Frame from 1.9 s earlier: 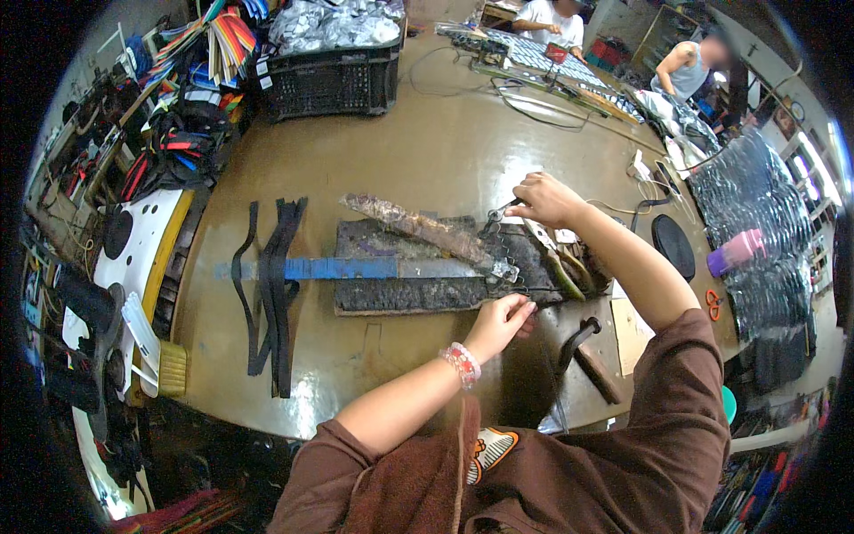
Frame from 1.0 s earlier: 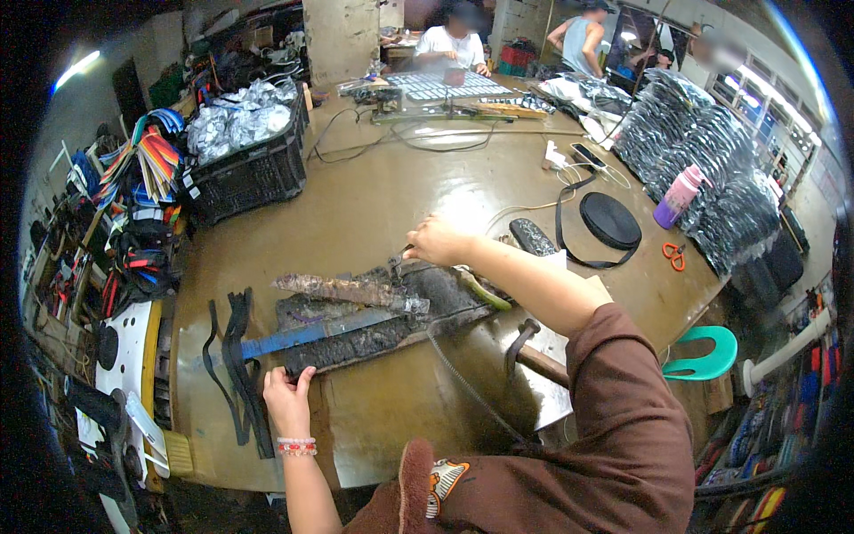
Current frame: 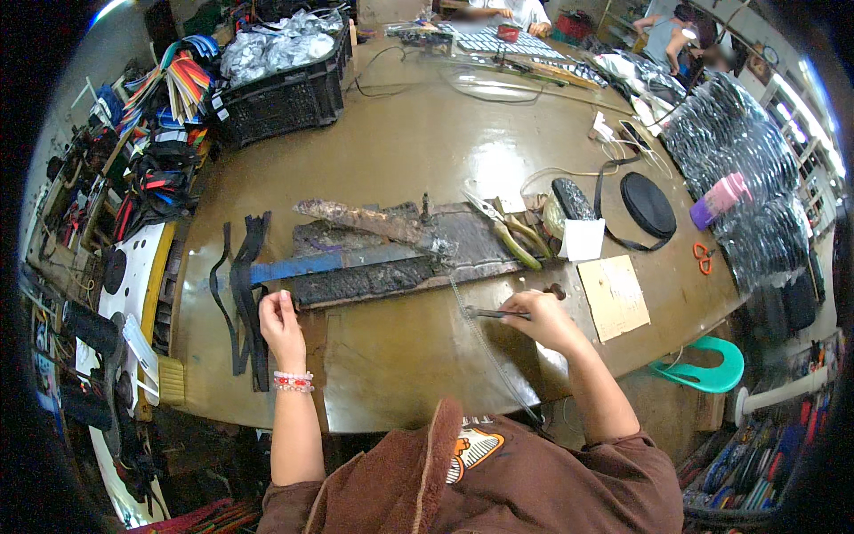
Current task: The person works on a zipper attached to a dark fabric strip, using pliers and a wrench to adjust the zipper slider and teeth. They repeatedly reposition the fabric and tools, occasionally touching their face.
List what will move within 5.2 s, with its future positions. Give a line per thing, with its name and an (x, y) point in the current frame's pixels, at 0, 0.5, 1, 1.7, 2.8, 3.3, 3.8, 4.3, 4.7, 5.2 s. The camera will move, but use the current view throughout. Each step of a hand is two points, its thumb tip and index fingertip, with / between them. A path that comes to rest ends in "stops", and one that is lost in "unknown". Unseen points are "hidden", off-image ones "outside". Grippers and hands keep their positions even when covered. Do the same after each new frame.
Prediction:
green-handled long-nose pliers: (507, 228) (504, 221) (482, 235) (492, 231) (466, 210) (477, 217) (487, 224) (493, 230) (478, 247) (480, 248)
left hand: (283, 292)/(288, 304) (467, 291)/(465, 304) (471, 300)/(463, 308) (468, 300)/(464, 308) (470, 294)/(473, 307) (473, 296)/(474, 310) (472, 295)/(476, 308) (466, 294)/(469, 306) stops
right hand: (505, 322)/(505, 309) (508, 230)/(523, 230) (496, 250)/(513, 257) (499, 258)/(510, 260) (465, 213)/(464, 203) (445, 205)/(451, 199) (495, 255)/(514, 230) (502, 238)/(497, 250) (493, 258)/(492, 275) (492, 261)/(497, 273)

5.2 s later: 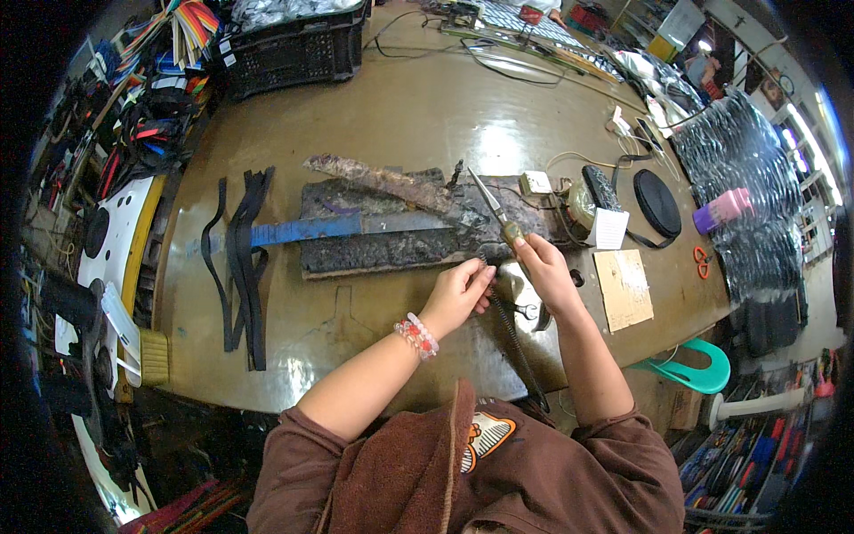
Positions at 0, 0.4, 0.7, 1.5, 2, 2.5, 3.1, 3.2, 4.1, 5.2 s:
green-handled long-nose pliers: (507, 226) (506, 226) (510, 219) (537, 216) (520, 236) (543, 247) (518, 211) (525, 207) (528, 316) (516, 215)
long coiled wire spring: (510, 334) (509, 335) (508, 335) (500, 327) (499, 330) (566, 308) (509, 325) (516, 322) (573, 167) (518, 181)
left hand: (492, 270)/(488, 284) (492, 271)/(487, 285) (496, 277)/(490, 288) (491, 277)/(482, 293) (487, 276)/(484, 289) (529, 220)/(531, 236) (483, 269)/(479, 283) (491, 265)/(491, 273) (476, 77)/(487, 79) (454, 160)/(442, 162)
right hand: (516, 240)/(518, 253) (516, 240)/(521, 256) (518, 234)/(531, 242) (536, 242)/(543, 237) (530, 259)/(538, 260) (543, 269)/(545, 264) (534, 231)/(533, 196) (540, 226)/(539, 196) (545, 348)/(548, 341) (523, 246)/(521, 210)

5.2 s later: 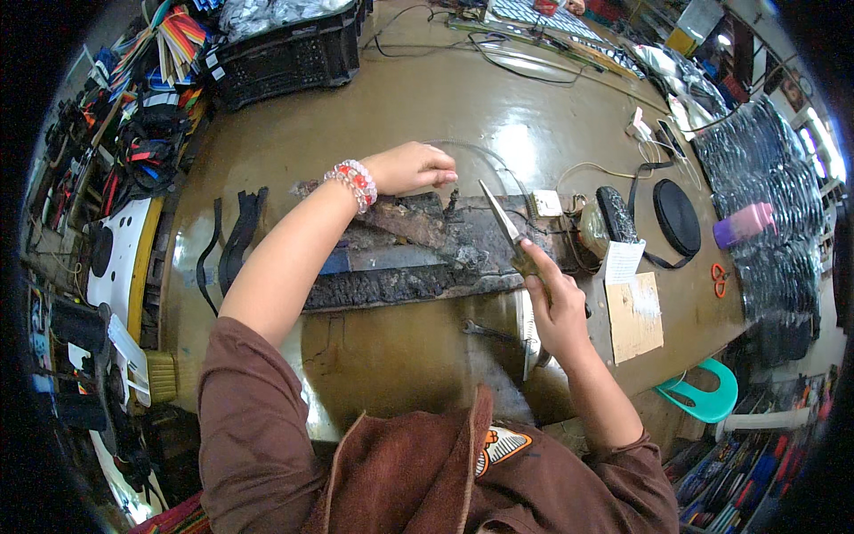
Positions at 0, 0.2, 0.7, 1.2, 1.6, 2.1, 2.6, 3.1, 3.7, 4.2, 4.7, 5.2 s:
green-handled long-nose pliers: (519, 246) (514, 248) (507, 252) (516, 220) (500, 214) (492, 221) (484, 202) (555, 287) (519, 272) (521, 269) (515, 273) (512, 261)
long coiled wire spring: (524, 203) (527, 204) (526, 207) (533, 252) (534, 247) (521, 243) (532, 239) (524, 220) (499, 183) (521, 202) stops
left hand: (454, 180)/(443, 180) (453, 181)/(441, 184) (451, 182)/(440, 186) (449, 178)/(439, 188) (451, 183)/(440, 192) (456, 185)/(444, 197) (449, 192)/(440, 202) (442, 200)/(435, 191) (443, 208)/(444, 173) (271, 253)/(244, 236) (244, 277)/(225, 275) (244, 276)/(226, 273)
right hand: (525, 279)/(525, 241) (526, 280)/(524, 244) (525, 282)/(518, 251) (537, 235)/(529, 199) (524, 200)/(497, 178) (516, 199)/(484, 184) (524, 194)/(490, 179) (552, 304)/(568, 260) (521, 314)/(537, 270) (507, 333)/(549, 277) (507, 325)/(542, 270) (506, 313)/(527, 262)

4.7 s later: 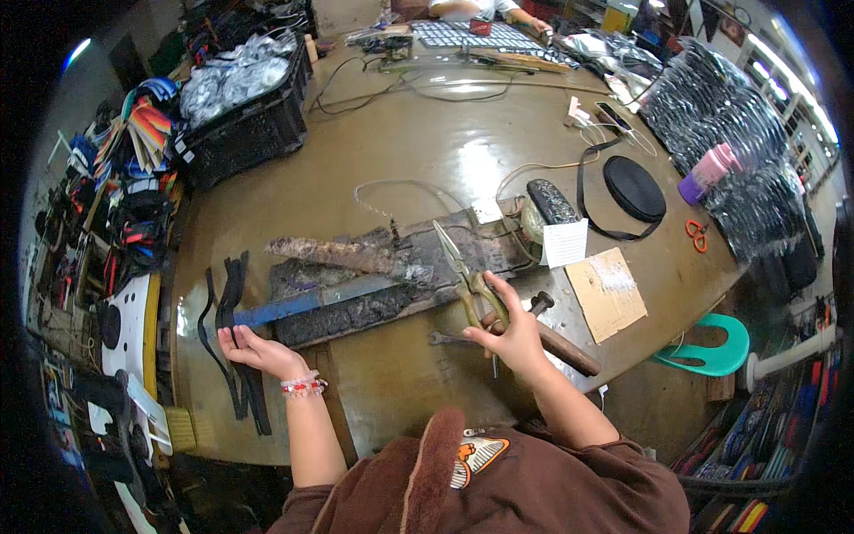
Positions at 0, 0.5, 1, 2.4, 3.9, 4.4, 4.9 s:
green-handled long-nose pliers: (471, 282) (463, 272) (448, 280) (443, 270) (374, 387) stops
wooden-handled claw hammer: (560, 346) (560, 346) (560, 346) (560, 346) (463, 234) (479, 232) (467, 235)
left hand: (239, 329)/(223, 330) (239, 329)/(224, 329) (239, 327)/(224, 326) (236, 326)/(224, 323) (261, 308)/(260, 322) stops
right hand: (472, 330)/(492, 272) (471, 319)/(480, 269) (473, 315)/(470, 266) (467, 314)/(472, 258) (459, 251)/(476, 234) (464, 248)/(481, 241) (462, 249)/(480, 240)

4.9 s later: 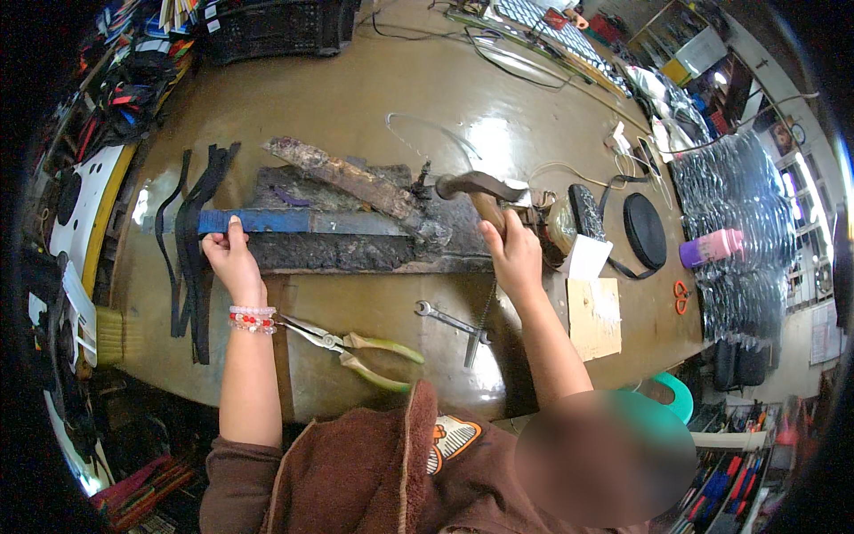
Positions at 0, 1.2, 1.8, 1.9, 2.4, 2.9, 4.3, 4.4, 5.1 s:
long coiled wire spring: (480, 168) (480, 168) (606, 259) (664, 288) (560, 349) (493, 401) (472, 366) (471, 364) (440, 387)
wooden-handled claw hammer: (488, 210) (629, 346) (625, 336) stops
left hand: (231, 216)/(225, 234) (305, 271)/(278, 228) (368, 359)/(390, 321) (411, 350)/(419, 309) (522, 197)/(549, 218) (504, 310)/(507, 321) (448, 229)/(465, 244) (447, 225)/(463, 243) (458, 264)/(448, 272)
right hand: (480, 223)/(499, 220) (617, 298)/(626, 297) (627, 329)/(643, 303) (678, 386)/(693, 368) (602, 504)/(601, 489) (490, 233)/(500, 206) (496, 284)/(502, 271) (503, 282)/(514, 260) (457, 256)/(450, 193)

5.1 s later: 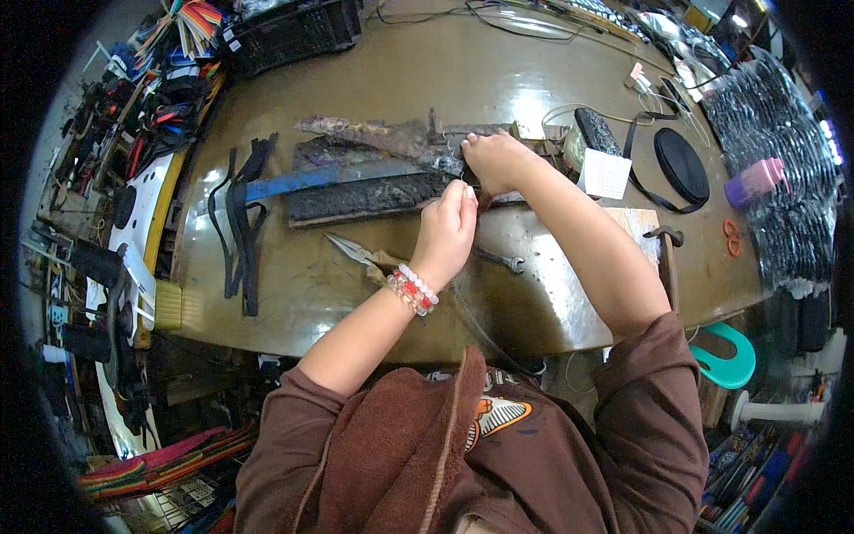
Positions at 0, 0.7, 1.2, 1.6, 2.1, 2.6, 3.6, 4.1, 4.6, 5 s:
long coiled wire spring: (467, 314) (473, 303) (485, 327) (462, 330) (331, 292) (263, 249) hidden hidden hidden hidden
charred wooden cutter board with blue blade: (416, 171) (420, 169) (417, 169) (415, 172) (426, 171) (424, 170) (425, 140) (437, 140) (445, 148) (438, 142)
left hand: (472, 191)/(467, 203) (456, 187)/(470, 177) (474, 199)/(480, 223) (448, 205)/(458, 232) (394, 165)/(376, 180) (297, 172)/(286, 162) (305, 153)/(300, 167) (303, 156)/(304, 154) (300, 162)/(301, 156) (302, 163)/(302, 163)
right hand: (486, 200)/(472, 143) (483, 206)/(473, 141) (486, 210)/(474, 140) (483, 211)/(471, 139) (485, 211)/(472, 140) (503, 161)/(525, 130) (578, 186)/(596, 177) (556, 262)/(571, 184) (451, 260)/(445, 240) (496, 253)/(504, 230)

